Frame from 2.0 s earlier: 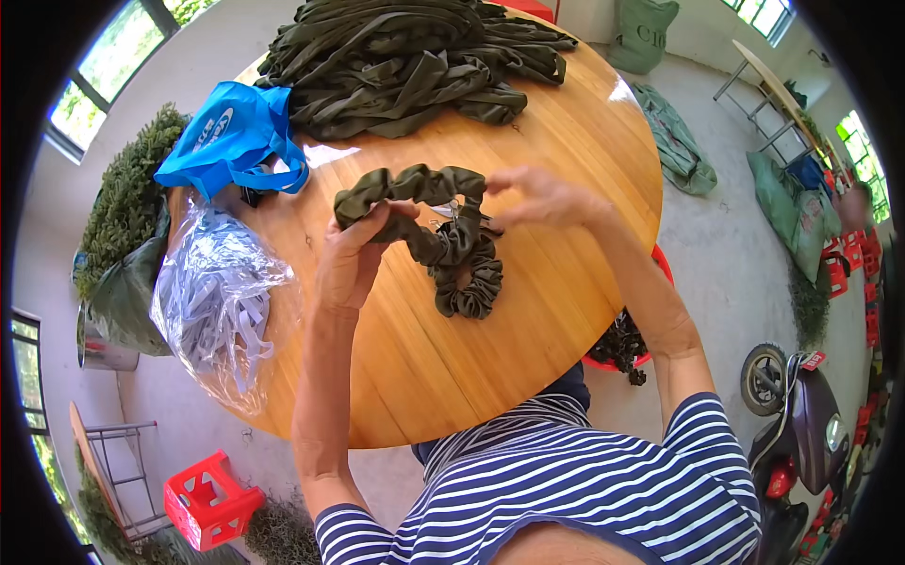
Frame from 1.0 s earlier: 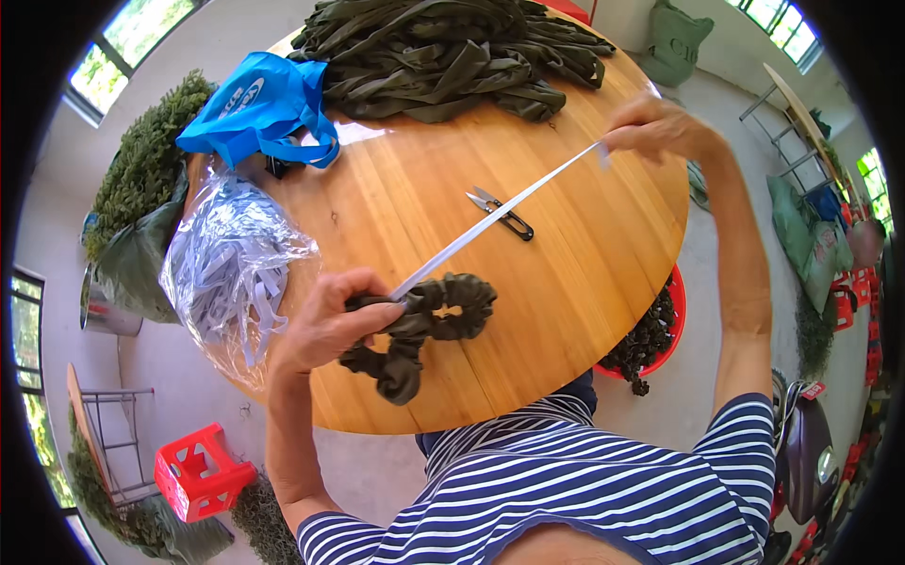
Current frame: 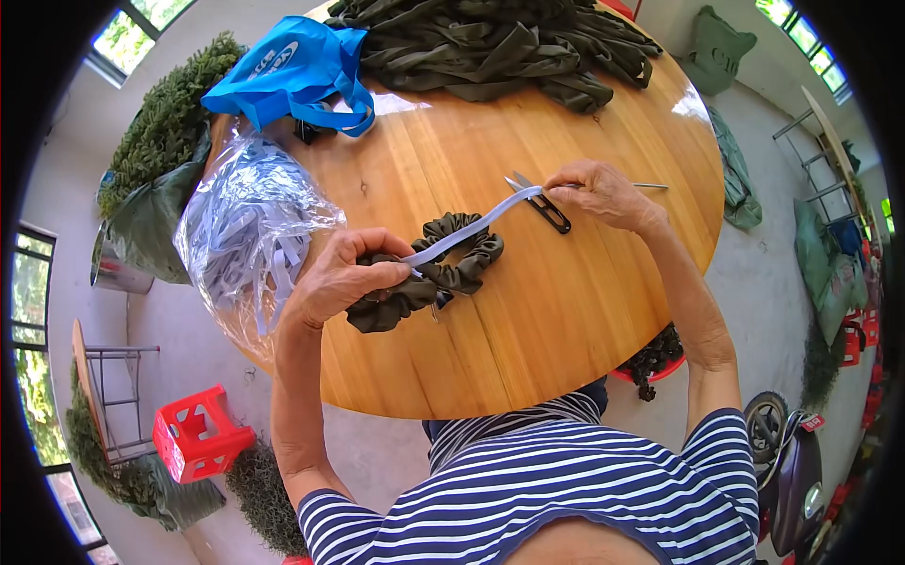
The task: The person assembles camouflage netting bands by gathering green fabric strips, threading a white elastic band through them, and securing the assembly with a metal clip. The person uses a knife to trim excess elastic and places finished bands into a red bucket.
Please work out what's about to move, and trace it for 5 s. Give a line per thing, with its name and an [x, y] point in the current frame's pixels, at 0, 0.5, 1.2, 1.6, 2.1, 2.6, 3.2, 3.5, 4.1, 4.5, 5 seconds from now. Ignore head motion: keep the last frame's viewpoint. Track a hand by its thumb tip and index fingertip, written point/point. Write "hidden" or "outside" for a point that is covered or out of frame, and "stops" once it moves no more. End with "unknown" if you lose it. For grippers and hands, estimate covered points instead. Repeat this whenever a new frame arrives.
green fabric scrunchie: [389, 301] [391, 310] [435, 308] stops
white elastic band: [477, 227] [451, 265] [527, 274] [517, 304] [521, 286] [526, 259] [529, 265] [528, 275] [521, 270] [534, 282] [537, 223]
thin metal threading rod: [636, 185] [636, 185] [611, 190] [607, 194] [596, 192] [598, 123] [597, 134] [592, 131] [600, 136] [620, 139] [601, 80]
green fabric tube loop: hidden hidden hidden hidden hidden hidden hidden hidden hidden [533, 17] [521, 137]
pile of green fabric strips: [495, 42] [495, 42] [495, 42] [512, 6] outside [499, 0] [518, 17] [504, 26] [520, 21] [537, 10] [505, 14]
left hand: [408, 267]/[411, 265] [413, 285]/[416, 274] [434, 271]/[431, 267] [504, 65]/[482, 63] outside [458, 98]/[478, 25] [491, 112]/[489, 93] [493, 19]/outside [480, 87]/[481, 58] [452, 57]/[453, 51] [438, 263]/[441, 243]
right hand: [554, 195]/[551, 189] [454, 264]/[453, 260] [581, 191]/[585, 183] [597, 207]/[600, 193] [589, 204]/[596, 177] [601, 137]/[588, 122] [590, 148]/[586, 139] [587, 151]/[584, 142] [592, 146]/[589, 137] [612, 136]/[601, 137] [566, 48]/[563, 28]

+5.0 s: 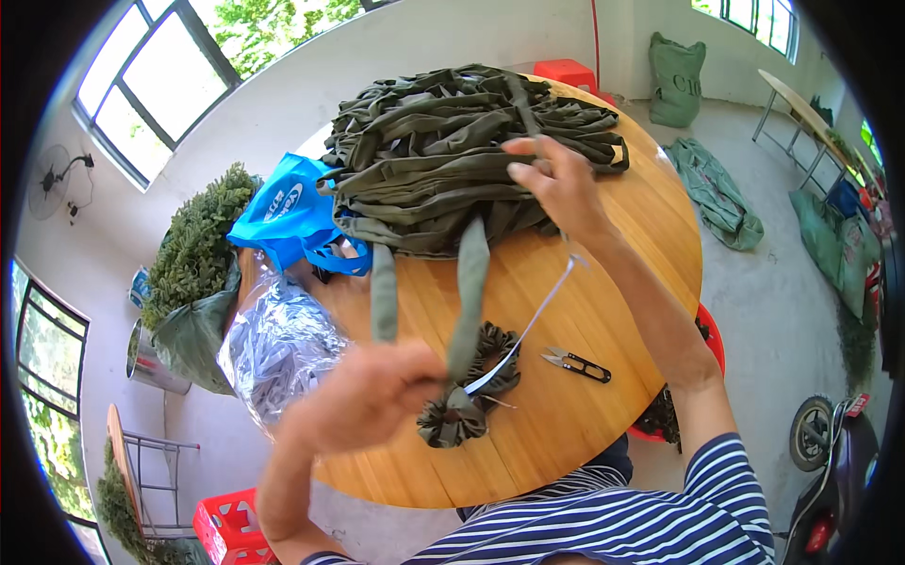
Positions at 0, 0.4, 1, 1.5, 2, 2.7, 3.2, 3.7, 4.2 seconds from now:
white elastic band: [525, 333] [482, 319] [443, 324] [387, 320] [417, 331] [423, 325] [432, 320] stops
thin metal threading rod: [553, 198] [430, 199] [457, 170] [360, 215] [339, 283] [343, 277] stops
green fabric tube loop: [460, 311] [438, 311] [452, 311] stops
pile of green fabric strips: [464, 158] [458, 154] [453, 163] [451, 161] [463, 161] [455, 170] [446, 168] [444, 172] [448, 185]
left hand: [434, 388]/[435, 373] [395, 322]/[390, 312] [427, 243]/[419, 227] [344, 263]/[359, 252] [361, 291]/[381, 279] [370, 284]/[393, 274] [378, 275]/[400, 270] stops
right hand: [522, 171]/[517, 150] [432, 176]/[438, 188] [622, 41]/[613, 49] [424, 110]/[432, 68] [437, 138]/[444, 126] [445, 121]/[457, 116] [459, 14]/[464, 17] unknown

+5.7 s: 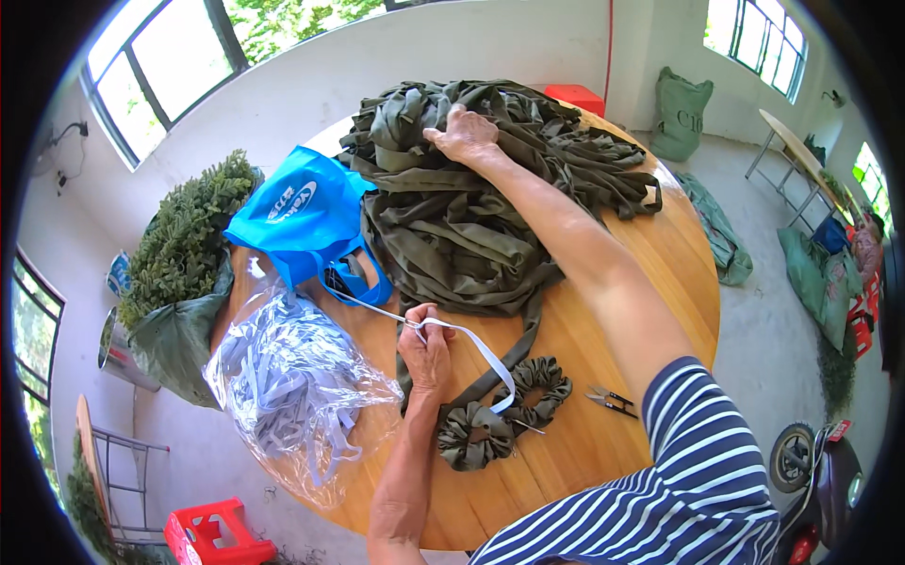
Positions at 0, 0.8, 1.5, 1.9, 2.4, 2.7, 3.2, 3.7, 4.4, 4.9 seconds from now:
white elastic band: [488, 353] [493, 349] [524, 401] [524, 401] [524, 401] [524, 400] [525, 399] [609, 413] [631, 421] [614, 432]
thin metal threading rod: [371, 307] [368, 299] [386, 314] [386, 314] [386, 314] [429, 328] [518, 358] [612, 374] [688, 341] [506, 405]
green fabric tube loop: hidden [555, 110] [706, 299] [606, 335] [315, 240] [378, 430] [401, 409] [427, 417] [459, 415] [497, 419]
pile of green fabric strips: [478, 191] [488, 200] [497, 215] stops
left hand: [433, 311]/[438, 310] [445, 321]/[439, 317] [542, 319]/[558, 330] [528, 215]/[554, 223] [213, 105]/[240, 83] [324, 400]/[293, 347] [412, 435]/[358, 393] [440, 436]/[413, 388] [462, 424]/[455, 392] [547, 452]/[516, 414]
right hand: [435, 131]/[459, 126] [587, 21]/[578, 30] [729, 264]/[716, 257] [663, 403]/[652, 390] [498, 313]/[497, 269] [412, 325]/[414, 315] [572, 348]/[547, 334] [652, 390]/[655, 391] [689, 384]/[680, 383] [534, 426]/[538, 420]

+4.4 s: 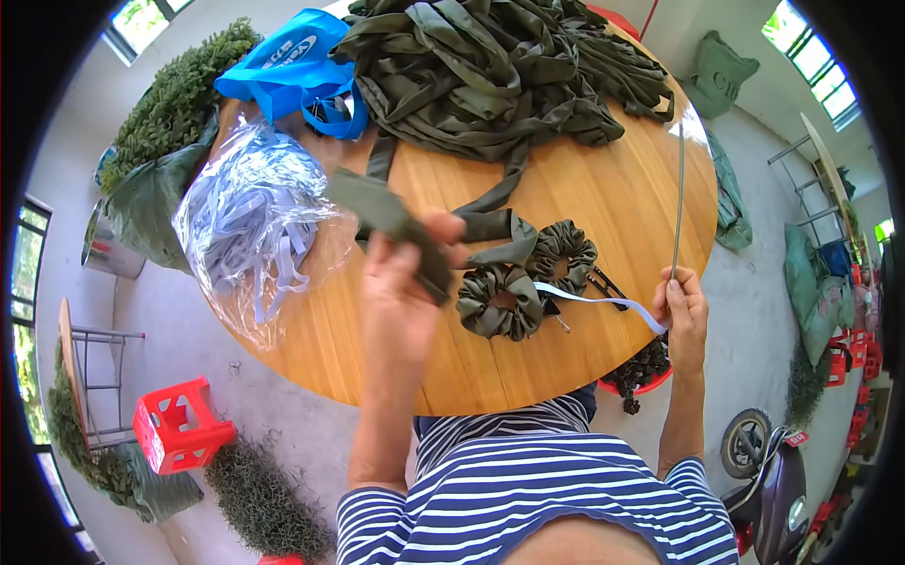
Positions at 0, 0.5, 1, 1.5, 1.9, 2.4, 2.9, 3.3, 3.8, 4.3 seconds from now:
white elastic band: [604, 299] [584, 295] [552, 288] [544, 289] [546, 298] [530, 295] [543, 298] [538, 291] stops
thin metal threading rod: [679, 212] [459, 202] [563, 154] [559, 145] [527, 154] [497, 164] [533, 159] [534, 154] [449, 273] [464, 282]
green fabric tube loop: [410, 233] [453, 252] [482, 240] [485, 238] [478, 242] [476, 250] [483, 253] [483, 248] [395, 244] [410, 240]
left hand: [411, 243]/[410, 208] [505, 303]/[476, 256] [508, 299]/[489, 256] [505, 286]/[500, 270] [485, 279]/[500, 275] [456, 275]/[490, 273] [480, 285]/[487, 284] [472, 269]/[491, 277] [369, 249]/[372, 223] [400, 250]/[391, 222]
right hand: [672, 279]/[662, 276] [493, 265]/[499, 264] [532, 236]/[533, 244] [509, 246]/[518, 253] [507, 252]/[507, 262] [511, 250]/[503, 270] [511, 259]/[516, 268] [515, 243]/[507, 253] [543, 333]/[510, 297] [554, 342]/[527, 309]

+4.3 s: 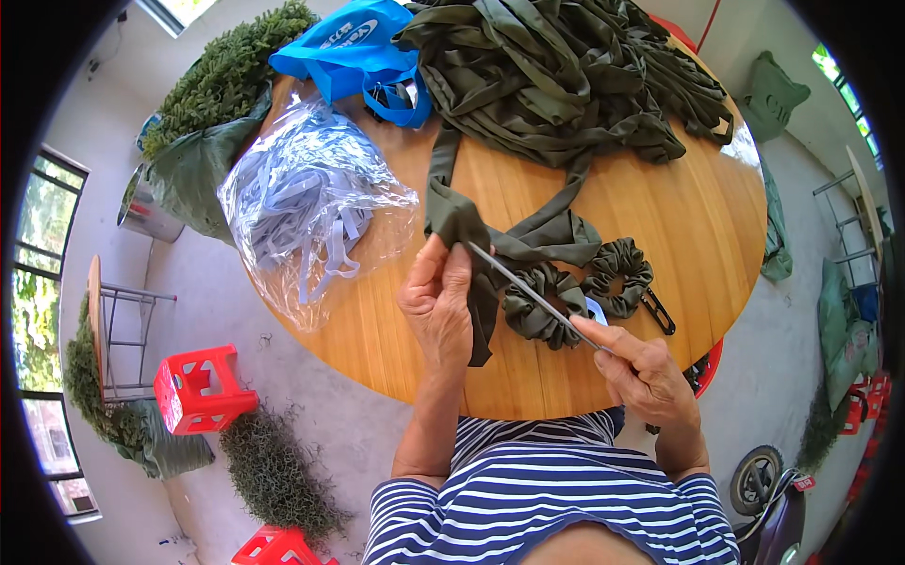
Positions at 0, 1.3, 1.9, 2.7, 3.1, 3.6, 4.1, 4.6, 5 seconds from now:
green fabric scrunchie: [542, 305] [542, 305] [542, 305] hidden hidden [497, 364] [445, 387] [603, 329] [603, 329]
green fabric scrunchie: [617, 278] [617, 278] [617, 278] [617, 278] [617, 278] [553, 379] [535, 388] stops
white elastic band: [594, 308] [585, 377] [605, 330] [597, 337] [592, 341] [401, 354] [413, 377] [473, 379] [525, 342]
green fabric tube loop: [474, 240] [537, 274] [525, 301] [546, 282] [549, 275] [606, 204] [523, 212] [510, 229] [535, 207]
left hand: [463, 249]/[456, 219] [522, 263]/[542, 259] [518, 267]/[515, 266] [571, 298]/[579, 272] [522, 237]/[545, 254] [446, 197]/[435, 233] [447, 233]/[447, 273] [480, 176]/[510, 212] [503, 158]/[535, 147]
right hand: [603, 360]/[581, 324] [576, 333]/[582, 293] [623, 384]/[611, 360] [607, 345]/[617, 298] [631, 329]/[648, 263] [746, 189]/[718, 201] [601, 119]/[590, 127] [549, 127]/[562, 107] [553, 255]/[567, 194]

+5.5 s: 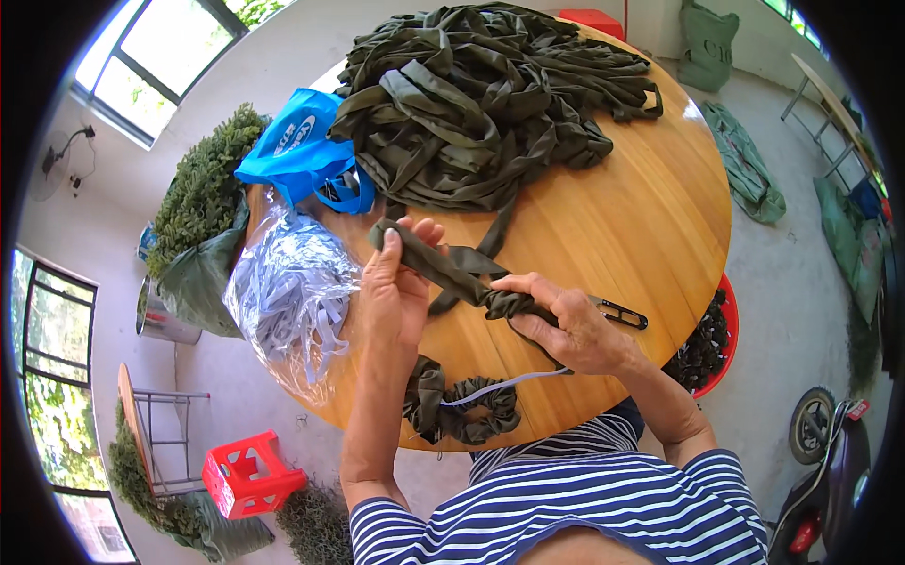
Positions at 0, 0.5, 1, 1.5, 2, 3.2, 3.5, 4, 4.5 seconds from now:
green fabric scrunchie: [481, 410] [481, 410] [546, 400] stops
white elastic band: [506, 383] [498, 372] [528, 366] [561, 358] hidden hidden hidden hidden hidden
green fabric tube loop: [467, 282] [454, 269] [452, 262] [469, 273] [487, 281] [495, 297] [507, 292] [519, 302] [491, 310]
left hand: [398, 239]/[420, 225] [399, 229]/[414, 230] [401, 235]/[421, 232] [396, 241]/[410, 228] [474, 278]/[489, 273] [414, 281]/[422, 257] [442, 274]/[450, 248] [474, 281]/[470, 274] [437, 271]/[465, 266]
right hand: [519, 316]/[503, 282] [525, 332]/[513, 310] [503, 315]/[505, 231] [542, 312]/[521, 276] [538, 321]/[522, 282] [537, 352]/[535, 319] [534, 350]/[519, 292] [580, 360]/[549, 331] [563, 355]/[545, 328]

